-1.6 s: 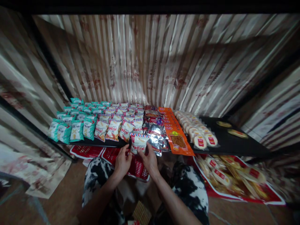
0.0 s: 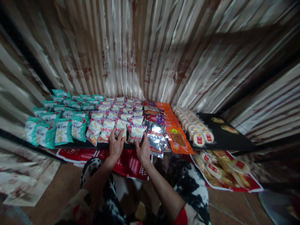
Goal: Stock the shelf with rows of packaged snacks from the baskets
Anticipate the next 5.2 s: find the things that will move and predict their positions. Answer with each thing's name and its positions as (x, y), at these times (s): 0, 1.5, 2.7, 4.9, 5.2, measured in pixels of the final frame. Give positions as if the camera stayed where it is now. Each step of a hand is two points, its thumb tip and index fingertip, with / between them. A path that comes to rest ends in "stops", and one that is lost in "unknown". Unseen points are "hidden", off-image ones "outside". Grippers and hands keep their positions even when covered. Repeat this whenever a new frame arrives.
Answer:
left hand: (123, 138)/(123, 130) (123, 138)/(122, 130) (101, 139)/(99, 134) unknown
right hand: (138, 139)/(144, 131) (136, 140)/(143, 131) (145, 153)/(147, 141) (249, 187)/(241, 180) (239, 184)/(231, 176)

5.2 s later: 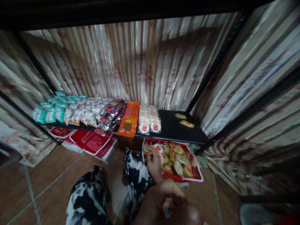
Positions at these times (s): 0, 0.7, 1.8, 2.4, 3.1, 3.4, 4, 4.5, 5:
left hand: (192, 215)/(190, 216) outside outside (199, 176)/(200, 178) (137, 120)/(137, 119) (136, 119)/(138, 117) stops
right hand: (149, 154)/(147, 149) (199, 184)/(193, 175) (229, 183)/(221, 174) (201, 156)/(197, 152) (148, 116)/(144, 113) (141, 113)/(137, 113) (137, 114)/(136, 113) stops

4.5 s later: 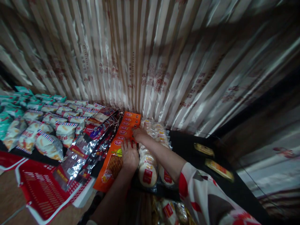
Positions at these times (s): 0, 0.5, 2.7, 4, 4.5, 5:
left hand: (135, 150)/(134, 142) (134, 149)/(133, 142) (168, 180)/(169, 162) (167, 177)/(169, 162) (184, 199)/(186, 186) unknown

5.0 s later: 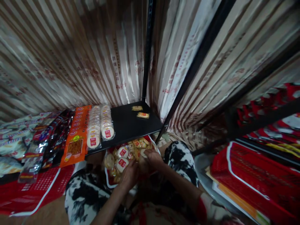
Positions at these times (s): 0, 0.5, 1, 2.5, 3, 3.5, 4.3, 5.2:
round rice cracker pack with red label: (144, 154) (144, 151) (132, 146) (110, 135) (109, 132) stops
round rice cracker pack with red label: (122, 164) (122, 164) hidden hidden hidden hidden (123, 161) (105, 145)
right hand: (147, 159)/(143, 157) (151, 151)/(146, 151) (134, 142)/(132, 138) (113, 138)/(112, 130) (112, 134)/(113, 127) (115, 134)/(117, 127) (126, 163)/(122, 157) (110, 146)/(110, 141)

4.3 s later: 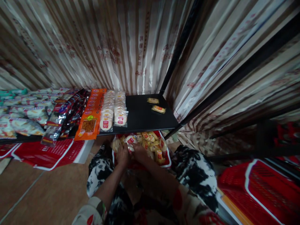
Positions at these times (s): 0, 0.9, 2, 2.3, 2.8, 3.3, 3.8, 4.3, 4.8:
round rice cracker pack with red label: (131, 149) (118, 131) (107, 123) stops
round rice cracker pack with red label: hidden hidden hidden hidden hidden (151, 158) (152, 154) (134, 140) (123, 142)
left hand: (128, 152)/(126, 144) (115, 133)/(113, 132) (106, 127)/(102, 118) (107, 125)/(102, 117) (110, 124)/(104, 116) (148, 158)/(146, 159) (149, 158)/(149, 155) (129, 148)/(125, 140) (117, 142)/(121, 135)
right hand: (133, 151)/(131, 145) (123, 132)/(123, 128) (120, 121)/(120, 113) (121, 121)/(120, 113) (126, 121)/(126, 113) (155, 154)/(151, 154) (152, 148)/(151, 149) (138, 140)/(137, 135) (128, 141)/(127, 131)

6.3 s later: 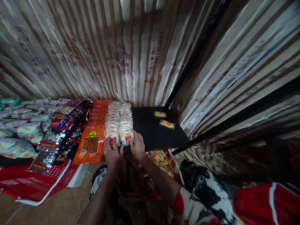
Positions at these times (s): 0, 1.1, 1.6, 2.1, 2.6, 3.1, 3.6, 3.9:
round rice cracker pack with red label: hidden (139, 163) (134, 167) (140, 168) (120, 154) (111, 142) (113, 139) (112, 139)
left hand: (121, 147)/(115, 138) (129, 172)/(128, 166) (131, 180)/(130, 172) (135, 172)/(133, 161) (114, 156)/(112, 153) (112, 147)/(106, 137) (113, 145)/(109, 135) (114, 144)/(109, 136)
right hand: (131, 139)/(132, 132) (133, 169)/(131, 166) (140, 168)/(141, 168) (147, 168)/(146, 167) (126, 153)/(127, 150) (118, 143)/(116, 137) (127, 142)/(128, 132) (127, 142)/(128, 132)

